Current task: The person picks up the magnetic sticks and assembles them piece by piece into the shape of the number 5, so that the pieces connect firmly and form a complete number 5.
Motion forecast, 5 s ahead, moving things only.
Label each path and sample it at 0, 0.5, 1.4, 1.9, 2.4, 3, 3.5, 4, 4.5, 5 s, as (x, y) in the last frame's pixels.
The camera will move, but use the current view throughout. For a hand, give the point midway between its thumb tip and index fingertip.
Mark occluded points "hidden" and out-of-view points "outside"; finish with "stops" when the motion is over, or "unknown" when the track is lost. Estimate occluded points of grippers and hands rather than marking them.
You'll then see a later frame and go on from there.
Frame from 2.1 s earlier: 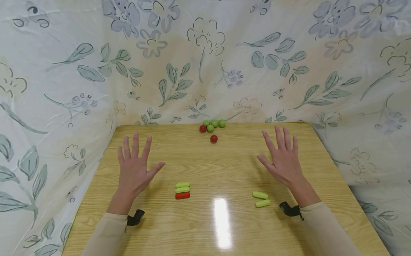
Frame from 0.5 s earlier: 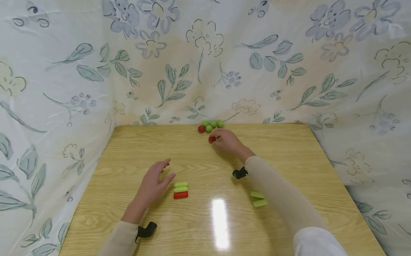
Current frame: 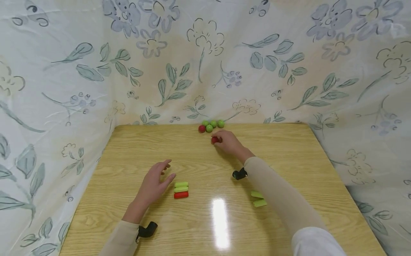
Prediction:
lime green magnetic stick: (182, 184) (182, 184) (182, 180) (186, 166) (194, 152) (199, 144) (205, 142) stops
left hand: (174, 168) (180, 176) (182, 181) (187, 167) (194, 152) (200, 145) (206, 143) stops

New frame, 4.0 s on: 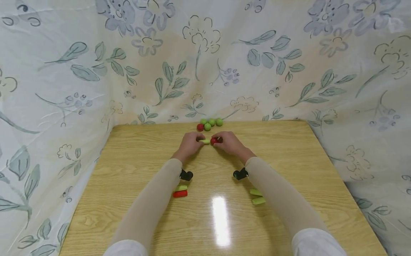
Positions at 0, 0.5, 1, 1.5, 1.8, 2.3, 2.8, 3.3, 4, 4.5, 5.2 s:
red magnetic ball: (200, 127) (200, 127) (200, 127) (200, 127) (201, 128) (199, 128) (196, 133) (195, 132) (195, 141) stops
left hand: (206, 141) (207, 141) (206, 140) (201, 128) (201, 126) (201, 127) (198, 132) (197, 132) (198, 140) stops

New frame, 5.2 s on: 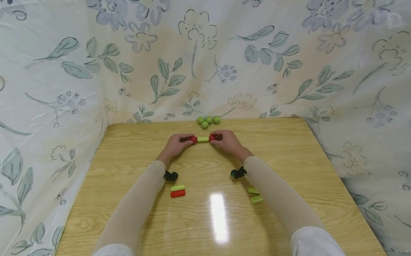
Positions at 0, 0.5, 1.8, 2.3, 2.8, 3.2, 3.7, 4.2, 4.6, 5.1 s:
lime green magnetic stick: (254, 190) (254, 190) (254, 190) (254, 187) (254, 179) (254, 179) (251, 178) (236, 167) (216, 156) (201, 150)
right hand: (211, 139) (217, 136) (253, 178) (254, 187) (253, 180) (254, 181) (251, 179) (236, 168) (217, 158) (202, 151)

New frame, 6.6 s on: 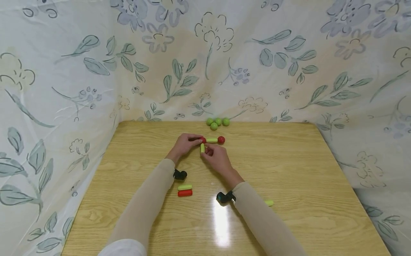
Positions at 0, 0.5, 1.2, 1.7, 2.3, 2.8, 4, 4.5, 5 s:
right hand: (203, 149) (203, 149) (205, 148) (215, 138) (218, 129) (213, 126) (216, 128) stops

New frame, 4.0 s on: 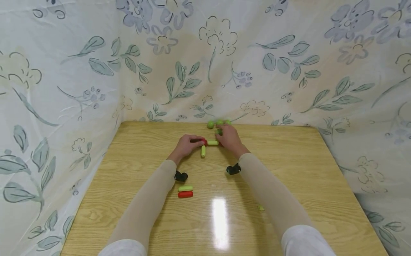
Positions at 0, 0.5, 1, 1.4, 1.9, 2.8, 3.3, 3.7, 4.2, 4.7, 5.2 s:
green magnetic ball: (218, 132) (219, 131) (220, 131) (224, 132) (223, 137) (215, 153) (208, 162) (205, 163) stops
right hand: (217, 131) (218, 130) (220, 130) (223, 132) (222, 137) (214, 153) (209, 163) (206, 163) (205, 163) (205, 163) (209, 160)

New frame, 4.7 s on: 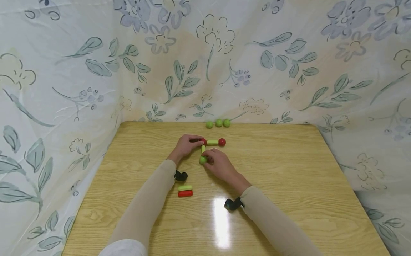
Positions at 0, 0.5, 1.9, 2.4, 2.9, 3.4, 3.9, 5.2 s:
lime green magnetic stick: (263, 205) (263, 205) (263, 205) (267, 204) (262, 194) (246, 173) (232, 162) (213, 160)
left hand: (205, 140) (204, 140) (205, 159) stops
right hand: (204, 161) (208, 158) (257, 200) (263, 207) (262, 197) (247, 176) (232, 163) (213, 160)

